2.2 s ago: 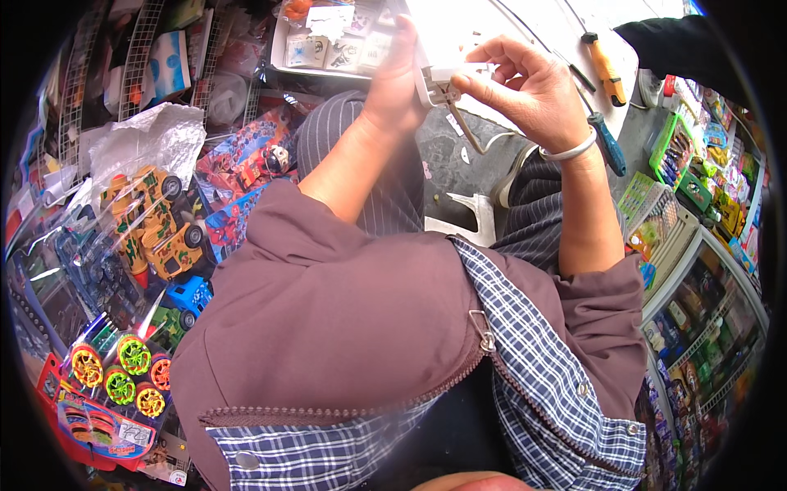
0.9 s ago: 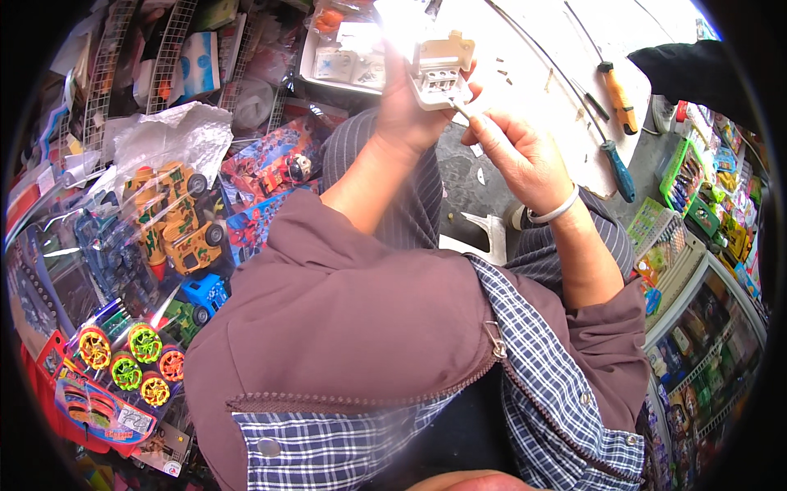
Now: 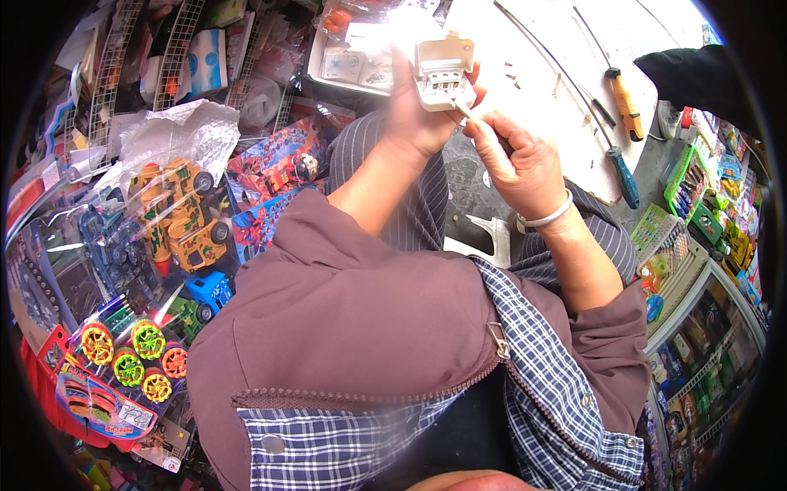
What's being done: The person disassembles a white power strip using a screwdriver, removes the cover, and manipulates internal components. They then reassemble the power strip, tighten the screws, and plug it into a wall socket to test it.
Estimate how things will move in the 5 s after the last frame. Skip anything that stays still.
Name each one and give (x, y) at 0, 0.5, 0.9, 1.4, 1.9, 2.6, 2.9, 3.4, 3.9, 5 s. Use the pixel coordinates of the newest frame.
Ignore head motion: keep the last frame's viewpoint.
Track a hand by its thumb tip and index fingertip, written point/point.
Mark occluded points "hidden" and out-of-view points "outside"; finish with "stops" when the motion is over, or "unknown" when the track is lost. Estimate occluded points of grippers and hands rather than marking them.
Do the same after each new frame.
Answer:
white power strip with blue sockets and cord: (433, 55) (432, 54) (427, 52) (423, 51) (421, 51) (412, 44) (413, 43) (417, 42) (419, 42) (430, 41)
left hand: (381, 45)/(448, 40) (378, 47)/(449, 40) (382, 44)/(444, 37) (367, 46)/(440, 36) (360, 41)/(438, 33) (349, 46)/(436, 26) (347, 46)/(433, 24) (359, 42)/(433, 26) (362, 43)/(438, 31) (415, 55)/(462, 40)
right hand: (473, 130)/(470, 131) (472, 118)/(457, 130) (468, 110)/(451, 124) (463, 105)/(447, 118) (462, 117)/(454, 125) (464, 135)/(459, 131) (465, 134)/(461, 128) (469, 129)/(460, 128) (469, 124)/(462, 126) (487, 118)/(470, 128)

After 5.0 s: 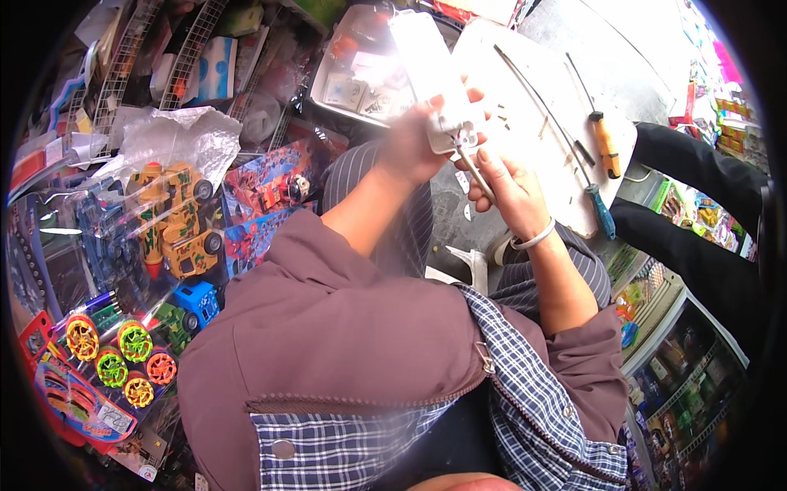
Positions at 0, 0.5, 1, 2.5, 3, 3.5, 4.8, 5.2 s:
white power strip with blue sockets and cord: (434, 80) (457, 87) (459, 83) (476, 91) (659, 113) hidden hidden hidden
left hand: (420, 92)/(462, 80) (474, 130)/(485, 91) (437, 80)/(480, 85) (464, 88)/(483, 75) (707, 113)/(692, 115) unknown
right hand: (479, 155)/(461, 164) (483, 156)/(470, 150) (519, 136)/(473, 143) (504, 251)/(508, 242) (603, 290)/(607, 277) unknown

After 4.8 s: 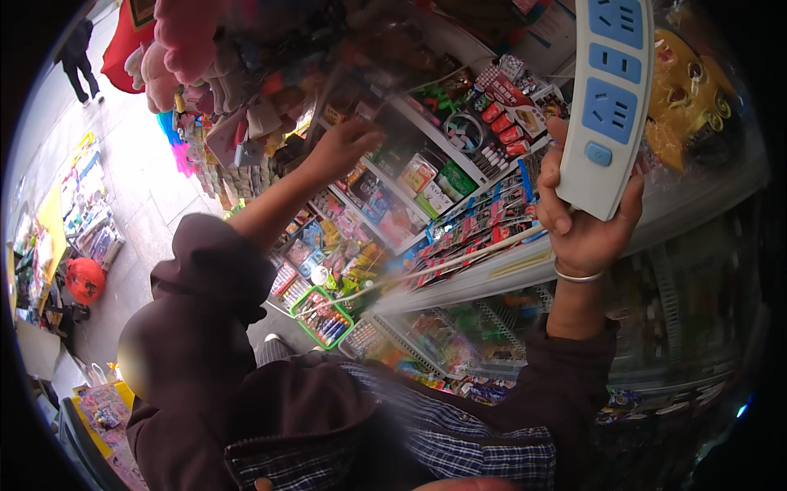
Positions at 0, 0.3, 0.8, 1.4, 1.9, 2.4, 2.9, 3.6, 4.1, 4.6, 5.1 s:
white power strip with blue sockets and cord: (609, 98) (560, 56) (506, 115) (480, 148) (491, 161) (510, 160) (524, 164) (524, 166) (523, 163) stops
left hand: (377, 138)/(378, 135) (436, 81)/(436, 82) (486, 57)/(486, 58) (505, 79)/(504, 80) (516, 83)/(510, 85) (522, 89)/(519, 85) (525, 95)/(524, 88) (505, 100)/(502, 93) (512, 95)/(507, 90) (529, 94)/(524, 90) (528, 94)/(524, 88)
right hand: (653, 175)/(563, 120) (617, 102)/(546, 91) (527, 142)/(519, 148) (487, 170)/(515, 156) (499, 177)/(527, 173) (517, 175)/(544, 166) (531, 170)/(553, 169) (535, 176)/(559, 172) (534, 171)/(560, 169) (533, 170)/(563, 169) (534, 166)/(566, 166)

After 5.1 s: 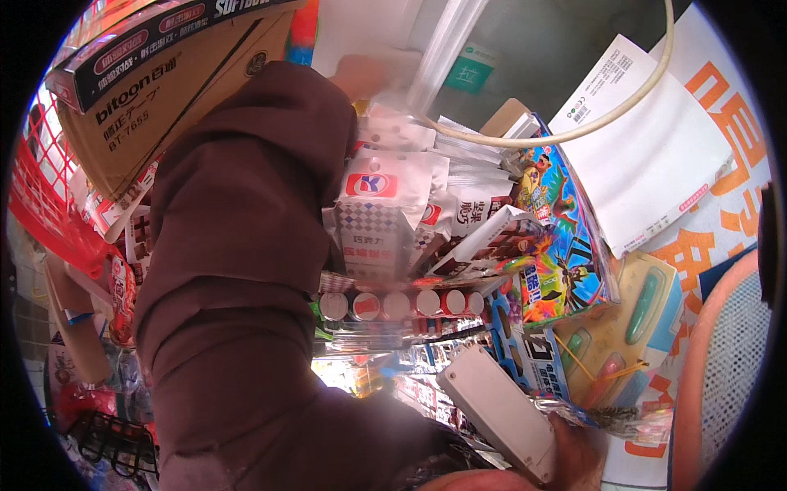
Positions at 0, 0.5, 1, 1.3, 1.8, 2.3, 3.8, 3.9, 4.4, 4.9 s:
white power strip with blue sockets and cord: (498, 410) (493, 413) (493, 411) (491, 413) (470, 441) outside outside outside outside outside
left hand: (389, 87)/(375, 78) (384, 71)/(370, 75) (402, 74)/(384, 77) (409, 69)/(389, 70) (371, 30)/(361, 38) outside outside outside outside outside
right hand: (521, 468)/(567, 409) (509, 474)/(559, 415) (510, 470)/(552, 419) (508, 472)/(551, 424) outside/(532, 448) outside outside outside outside outside

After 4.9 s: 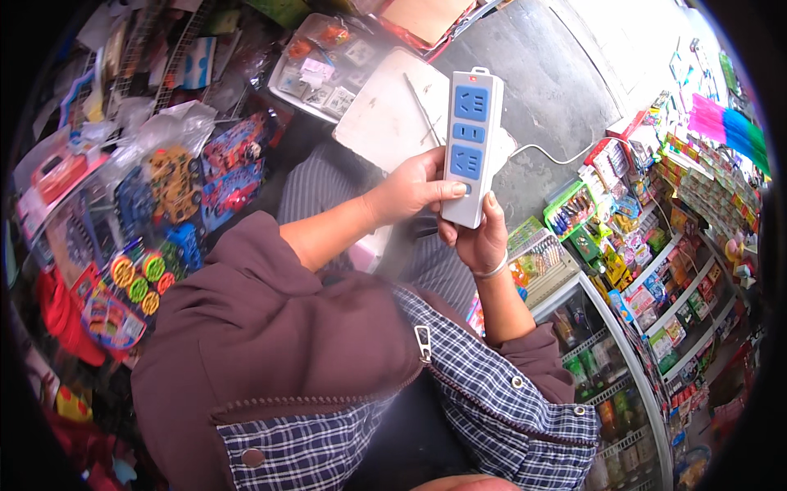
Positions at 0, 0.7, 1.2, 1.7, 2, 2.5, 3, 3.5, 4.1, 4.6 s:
white power strip with blue sockets and cord: (470, 146) (455, 197) (420, 213) (429, 208) (411, 200) (410, 208) (367, 187) (353, 166) (343, 119) (359, 131)
long screwdriver with blue handle: (425, 117) (425, 117) (425, 153) (439, 175) (440, 161) (413, 185) stops
left hand: (464, 189)/(478, 161) (393, 187)/(408, 167) (425, 177)/(428, 149) (451, 154)/(454, 140) (425, 164)/(432, 159) (384, 207)/(400, 195) (345, 182)/(391, 189) (320, 157)/(375, 159) (313, 113)/(367, 111) (330, 111)/(380, 116)
right hand: (496, 192)/(450, 184) (451, 240)/(435, 214) (416, 247)/(427, 229) (419, 243)/(438, 224) (405, 238)/(423, 219) (417, 245)/(407, 229) (359, 229)/(388, 203) (393, 225)/(409, 208) (417, 132)/(421, 126) (424, 145)/(426, 139)

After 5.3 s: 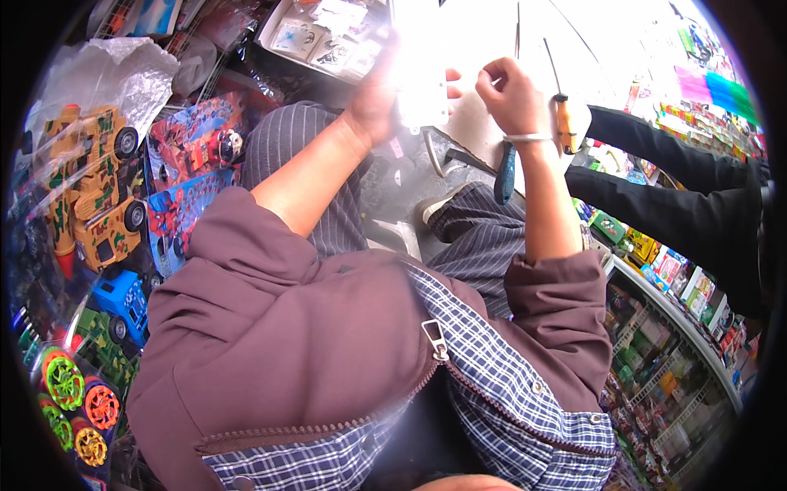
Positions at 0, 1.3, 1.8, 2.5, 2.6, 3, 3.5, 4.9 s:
white power strip with blue sockets and cord: (418, 61) (447, 70) (443, 71) (440, 47) (444, 48) (450, 54) (455, 50) (426, 53)
long screwdriver with blue handle: (513, 110) (513, 110) (515, 116) (566, 163) (565, 185) (563, 228) (564, 223) (607, 366)
small metal screw: (484, 76) (460, 128) (464, 122) (467, 115) (468, 114) (469, 110) (466, 108) (555, 232)
left hand: (391, 32)/(446, 53) (412, 30)/(472, 55) (410, 28)/(467, 53) (413, 19)/(462, 41) (416, 16)/(466, 40) (425, 17)/(475, 39) (436, 19)/(474, 38) (415, 43)/(440, 51)
right hand: (480, 73)/(483, 70) (463, 136)/(467, 121) (503, 142)/(515, 125) (572, 241)/(581, 209) (589, 278)/(596, 249) (601, 314)/(608, 288) (609, 310)/(614, 283) (562, 357)/(583, 343)

